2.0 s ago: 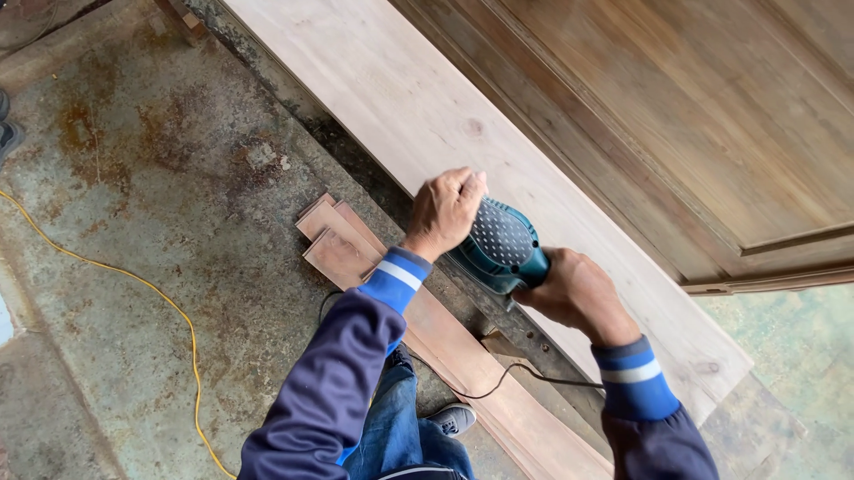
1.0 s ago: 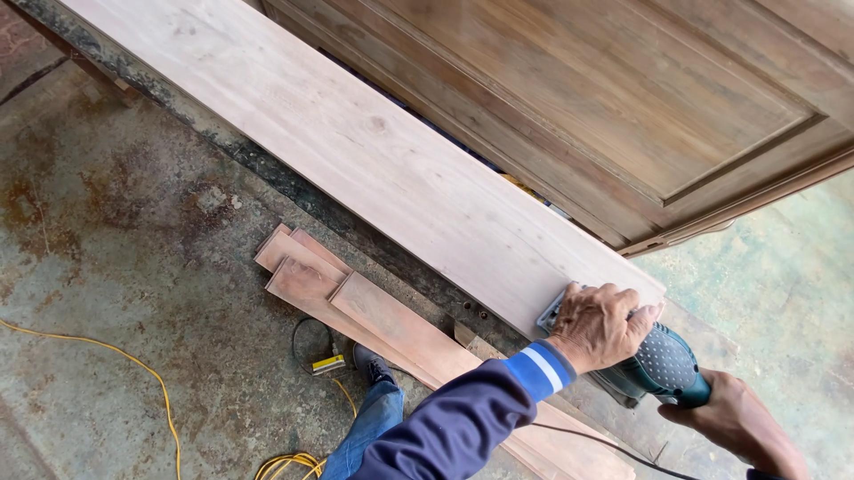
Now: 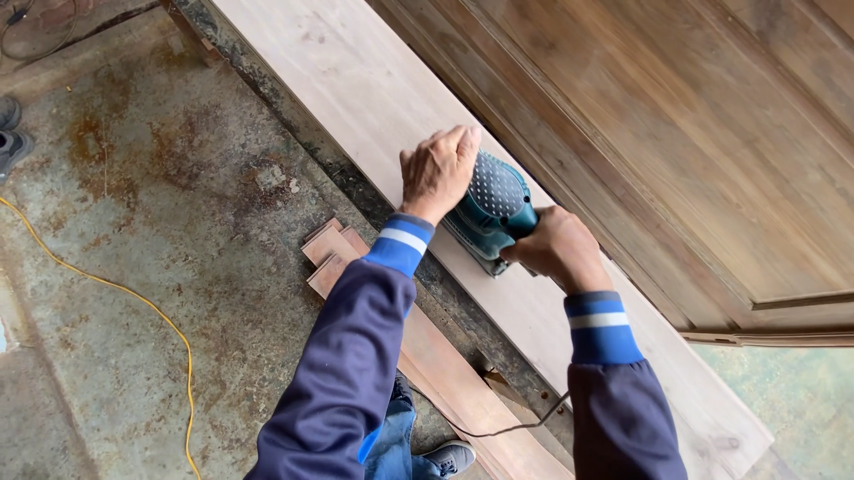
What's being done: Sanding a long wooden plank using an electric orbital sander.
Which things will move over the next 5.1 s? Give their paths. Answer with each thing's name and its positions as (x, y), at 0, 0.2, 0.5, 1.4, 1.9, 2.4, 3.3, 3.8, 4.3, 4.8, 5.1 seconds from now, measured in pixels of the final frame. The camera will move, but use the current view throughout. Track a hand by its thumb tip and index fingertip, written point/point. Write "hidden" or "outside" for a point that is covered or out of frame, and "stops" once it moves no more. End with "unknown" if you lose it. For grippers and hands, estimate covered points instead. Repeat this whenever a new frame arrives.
teal electric orbital sander: (488, 204) (477, 193) (530, 242) (828, 471) (762, 375) (594, 213) (673, 276) (606, 224) (568, 213) (753, 386) (814, 450)
left hand: (476, 128)/(466, 156) (464, 115)/(460, 132) (516, 165)/(505, 181) outside/(842, 407) (787, 315)/(763, 313) (590, 143)/(579, 150) (680, 200)/(667, 204) (605, 155)/(600, 160) (570, 148)/(571, 156) (781, 317)/(770, 316) outside/(842, 379)
right hand: (507, 258)/(523, 247) (496, 246)/(516, 249) (547, 295)/(568, 281) outside (762, 418)/(784, 417) (610, 259)/(622, 248) (670, 323)/(686, 324) (615, 273)/(629, 268) (600, 269)/(604, 262) (744, 440)/(753, 440) outside

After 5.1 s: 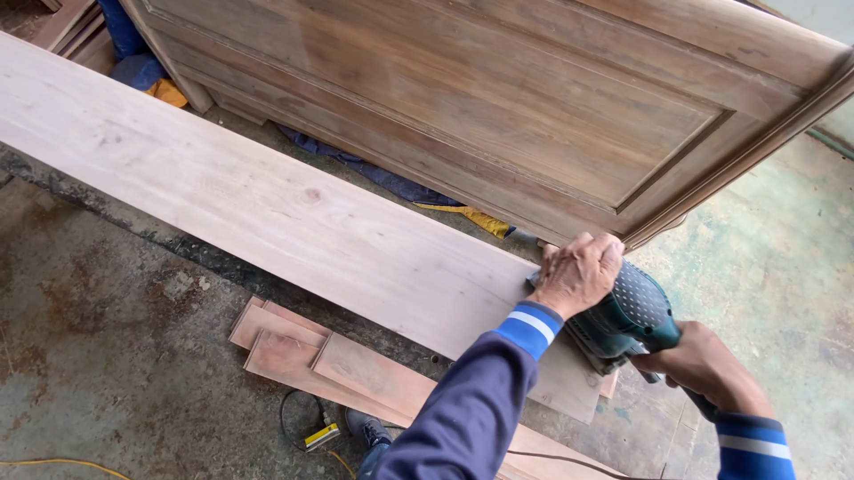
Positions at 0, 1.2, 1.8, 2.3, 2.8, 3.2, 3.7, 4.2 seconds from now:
teal electric orbital sander: (623, 311) (338, 188) (375, 229) (536, 313) (601, 352) (467, 294) (299, 223) (329, 252)
left hand: (619, 245)/(615, 245) (301, 132)/(313, 136) (341, 170)/(348, 171) (514, 249)/(512, 247) (578, 290)/(574, 292) (435, 232)/(436, 239) (264, 162)/(275, 174) (294, 188)/(302, 208)
right hand: (638, 363)/(652, 363) (364, 222)/(381, 214) (398, 265)/(415, 257) (549, 354)/(567, 347) (622, 396)/(639, 389) (487, 334)/(503, 326) (325, 257)/(341, 239) (359, 289)/(372, 272)

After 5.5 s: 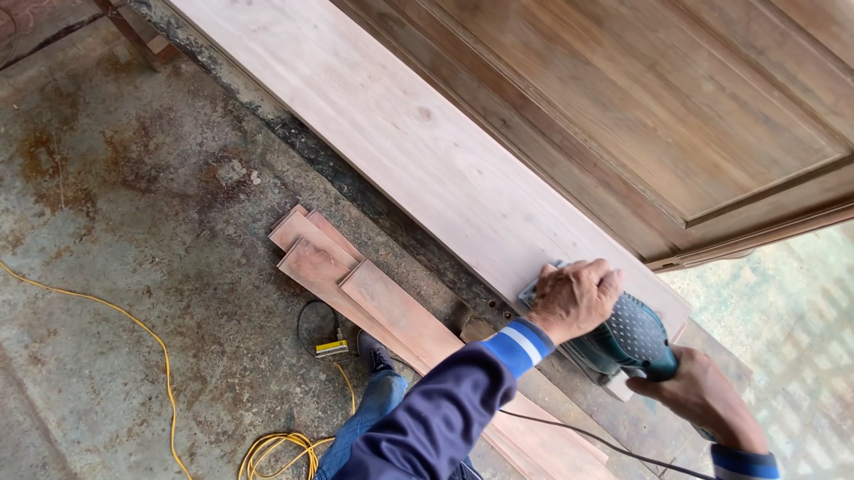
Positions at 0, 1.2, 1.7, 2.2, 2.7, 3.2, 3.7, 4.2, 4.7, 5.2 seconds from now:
teal electric orbital sander: (623, 339) (451, 207) (607, 309) (677, 359) (608, 323) (657, 347) (582, 279) (426, 155) (429, 162) (571, 257)
left hand: (617, 269)/(604, 282) (431, 140)/(432, 167) (602, 239)/(592, 249) (682, 298)/(671, 303) (604, 255)/(592, 271) (669, 283)/(650, 285) (585, 216)/(574, 225) (406, 84)/(407, 111) (412, 90)/(413, 115) (569, 188)/(563, 201)
right hand: (628, 382)/(648, 381) (471, 252)/(481, 237) (618, 355)/(628, 344) (682, 407)/(696, 402) (617, 370)/(627, 357) (661, 390)/(675, 384) (598, 325)/(607, 321) (448, 200)/(465, 186) (447, 205)/(465, 197) (580, 303)/(593, 302)

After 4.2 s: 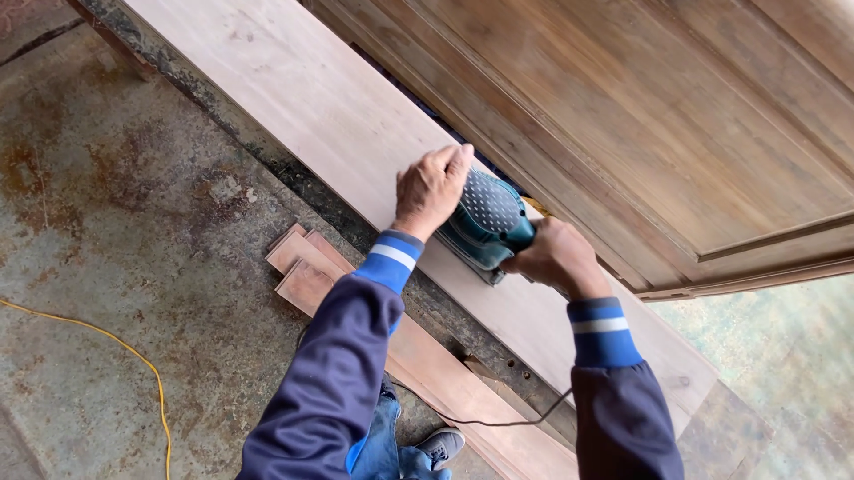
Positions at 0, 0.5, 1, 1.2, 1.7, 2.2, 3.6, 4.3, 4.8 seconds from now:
teal electric orbital sander: (483, 220) (487, 229) (647, 341) (699, 393) (709, 426) (534, 284) (763, 366) (711, 339) (522, 223)
left hand: (468, 146)/(462, 169) (473, 152)/(468, 174) (652, 270)/(638, 277) (714, 319)/(695, 325) (714, 359)/(701, 357) (518, 213)/(512, 227) (799, 304)/(768, 287) (731, 280)/(705, 265) (517, 162)/(508, 146)
right hand: (506, 270)/(524, 252) (507, 278)/(525, 266) (656, 392)/(668, 389) (702, 443)/(715, 442) (710, 473)/(726, 468) (552, 332)/(562, 319) (747, 411)/(760, 414) (701, 385)/(713, 389) (531, 271)/(549, 269)

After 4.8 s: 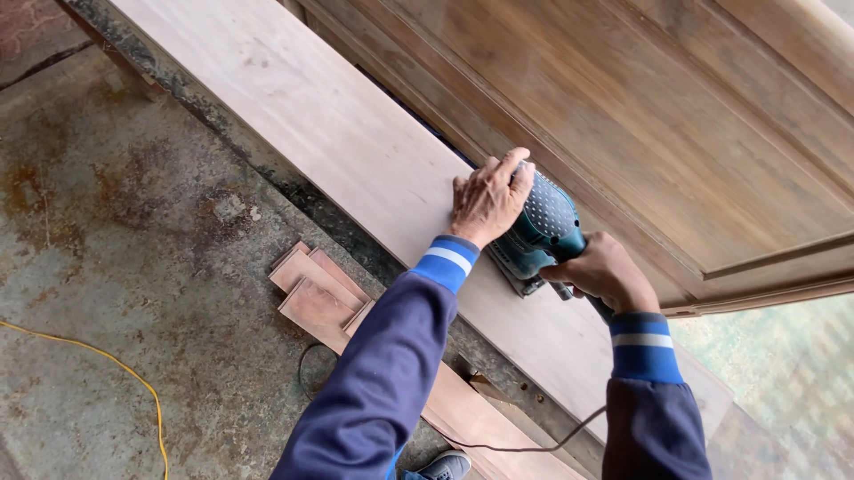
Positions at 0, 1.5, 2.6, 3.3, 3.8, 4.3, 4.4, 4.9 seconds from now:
teal electric orbital sander: (538, 228) (790, 427) (478, 267) (568, 335) (736, 441) (766, 465) (750, 457) (594, 366)
left hand: (533, 169)/(523, 153) (828, 378)/(802, 350) (470, 212)/(468, 194) (564, 279)/(554, 255) (757, 392)/(737, 355) (800, 427)/(773, 386) (777, 418)/(750, 379) (590, 321)/(577, 291)
right hand: (547, 275)/(564, 273) (766, 478)/(777, 476) (489, 316)/(505, 314) (572, 383)/(588, 382) outside outside outside (601, 416)/(611, 405)

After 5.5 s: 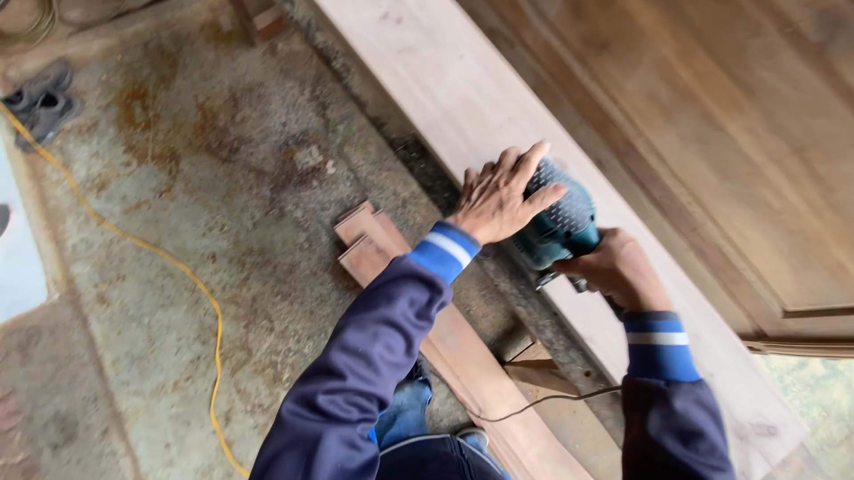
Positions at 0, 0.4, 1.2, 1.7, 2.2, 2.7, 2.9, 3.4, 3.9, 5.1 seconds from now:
teal electric orbital sander: (555, 219) (520, 176) (471, 105) (402, 70) (410, 103) (495, 204) (543, 249) (649, 366) (685, 371) (465, 71)
left hand: (559, 189)/(542, 140) (522, 148)/(504, 97) (466, 79)/(445, 46) (394, 30)/(393, 20) (413, 57)/(398, 67) (508, 156)/(489, 162) (558, 193)/(536, 200) (680, 303)/(651, 303) (723, 299)/(689, 306) (480, 24)/(473, 38)
right hand: (557, 267)/(570, 262) (529, 225)/(541, 222) (488, 149)/(500, 147) (411, 116)/(432, 104) (420, 145)/(433, 136) (491, 250)/(510, 234) (534, 298)/(553, 285) (633, 420)/(652, 421) (666, 430)/(685, 429) (481, 125)/(486, 123)

